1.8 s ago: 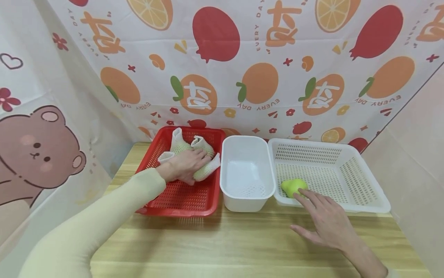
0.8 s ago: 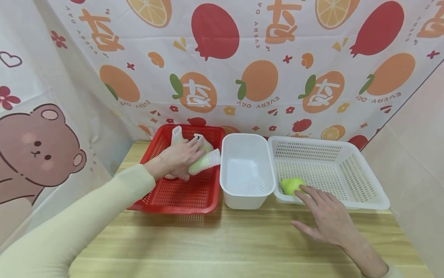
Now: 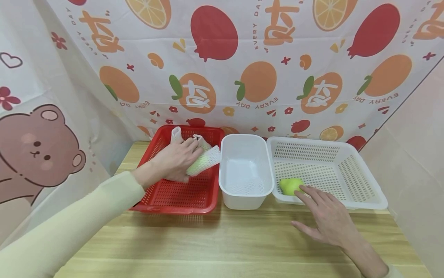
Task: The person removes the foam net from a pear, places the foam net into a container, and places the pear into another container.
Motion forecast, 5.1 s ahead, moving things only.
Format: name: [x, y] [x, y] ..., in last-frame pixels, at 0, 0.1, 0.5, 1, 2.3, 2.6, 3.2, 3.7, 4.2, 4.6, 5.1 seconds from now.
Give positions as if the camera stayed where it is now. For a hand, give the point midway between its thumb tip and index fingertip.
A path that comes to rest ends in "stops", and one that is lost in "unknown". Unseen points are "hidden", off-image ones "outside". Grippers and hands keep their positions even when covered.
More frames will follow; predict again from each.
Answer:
green pear: [197, 164] [197, 165] [199, 167] [206, 173] [221, 194] [226, 202] [238, 222] [241, 237] stops
white foam net: [205, 161] [205, 161] [206, 161] [211, 169] [225, 191] [231, 198] [244, 218] [247, 233] stops
left hand: [184, 165] [184, 166] [187, 167] [194, 173] [212, 193] [216, 201] [226, 221] [227, 237] [228, 240] [227, 242] [230, 239]
right hand: [282, 209] [282, 208] [281, 208] [280, 208] [278, 207] [278, 208] [277, 208] [277, 209] [275, 211] [273, 212] [270, 216]

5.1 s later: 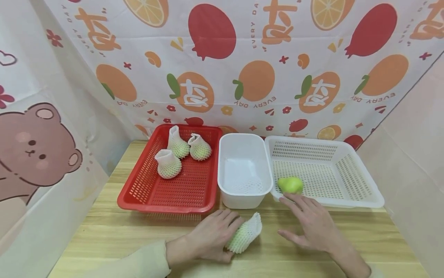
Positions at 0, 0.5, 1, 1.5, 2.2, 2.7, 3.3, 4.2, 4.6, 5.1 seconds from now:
green pear: [239, 238] [243, 232] [248, 228] [249, 229] [251, 229] [255, 229] [263, 221] [262, 217] [259, 220] [258, 221]
white foam net: [244, 235] [248, 229] [251, 225] [251, 226] [252, 226] [255, 226] [255, 222] [251, 221] [251, 223] [249, 225]
left hand: [228, 238] [232, 231] [236, 227] [235, 227] [237, 228] [232, 228] [223, 226] [238, 223] [241, 223] [242, 224]
right hand: [268, 215] [263, 221] [254, 227] [244, 229] [242, 229] [245, 229] [254, 225] [250, 224] [248, 228] [244, 232]

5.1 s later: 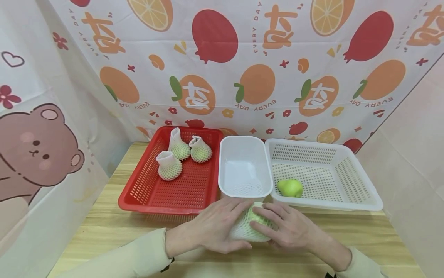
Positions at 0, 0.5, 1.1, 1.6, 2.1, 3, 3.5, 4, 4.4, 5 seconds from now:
green pear: [258, 222] [255, 226] [251, 225] [250, 223] [252, 223] [254, 224] [256, 224] [264, 217] [276, 213] [292, 208]
white foam net: [250, 225] [250, 229] [249, 229] [248, 227] [249, 227] [250, 228] [252, 227] [253, 220] [249, 216] [246, 203]
left hand: [242, 225] [244, 228] [239, 228] [237, 226] [237, 226] [237, 224] [239, 223] [237, 217] [233, 215] [230, 203]
right hand: [245, 233] [243, 238] [247, 236] [257, 224] [252, 222] [247, 224] [248, 224] [257, 219] [267, 216] [283, 211]

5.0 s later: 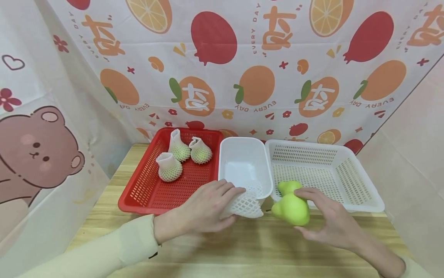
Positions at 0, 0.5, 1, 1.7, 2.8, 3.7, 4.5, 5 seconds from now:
green pear: [292, 209] [294, 211] [294, 211] [292, 212] [305, 199] [301, 179] [297, 167] [295, 164]
white foam net: [246, 205] [246, 184] [253, 169] [250, 165] [241, 173] stops
left hand: [229, 205] [236, 186] [241, 172] [236, 167] [225, 169] [219, 189] [211, 207] [212, 214]
right hand: [283, 212] [289, 213] [290, 215] [290, 215] [301, 202] [295, 184] [290, 171] [284, 167]

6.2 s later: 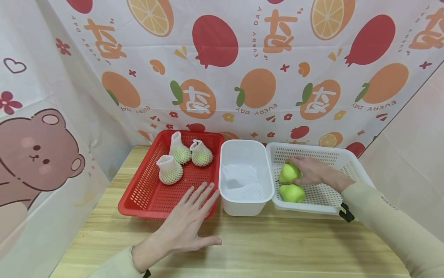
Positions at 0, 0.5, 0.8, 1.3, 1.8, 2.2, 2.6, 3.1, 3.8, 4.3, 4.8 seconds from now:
green pear: [290, 173] [326, 190] stops
right hand: [278, 173] [280, 170] [281, 165] [286, 164] [291, 174] [291, 186] [287, 194] [282, 204] [280, 209] stops

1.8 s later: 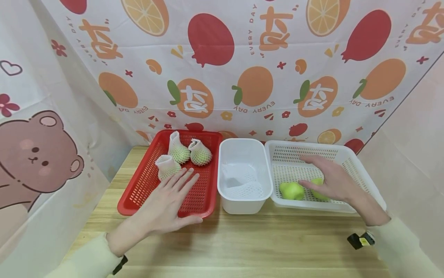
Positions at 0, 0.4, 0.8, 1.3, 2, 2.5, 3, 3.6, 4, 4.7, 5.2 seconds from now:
pear in white foam net: [168, 168] [168, 168] [168, 168] [168, 168] [168, 168] [170, 169] [171, 170] [176, 172] [176, 174] [179, 175] [181, 175]
left hand: [188, 197] [176, 186] [166, 179] [151, 167] [151, 164] [155, 167] [158, 172] [165, 176] stops
right hand: [289, 172] [289, 183] [286, 192] [280, 201] [278, 207] [280, 207] [279, 207] [279, 208] stops

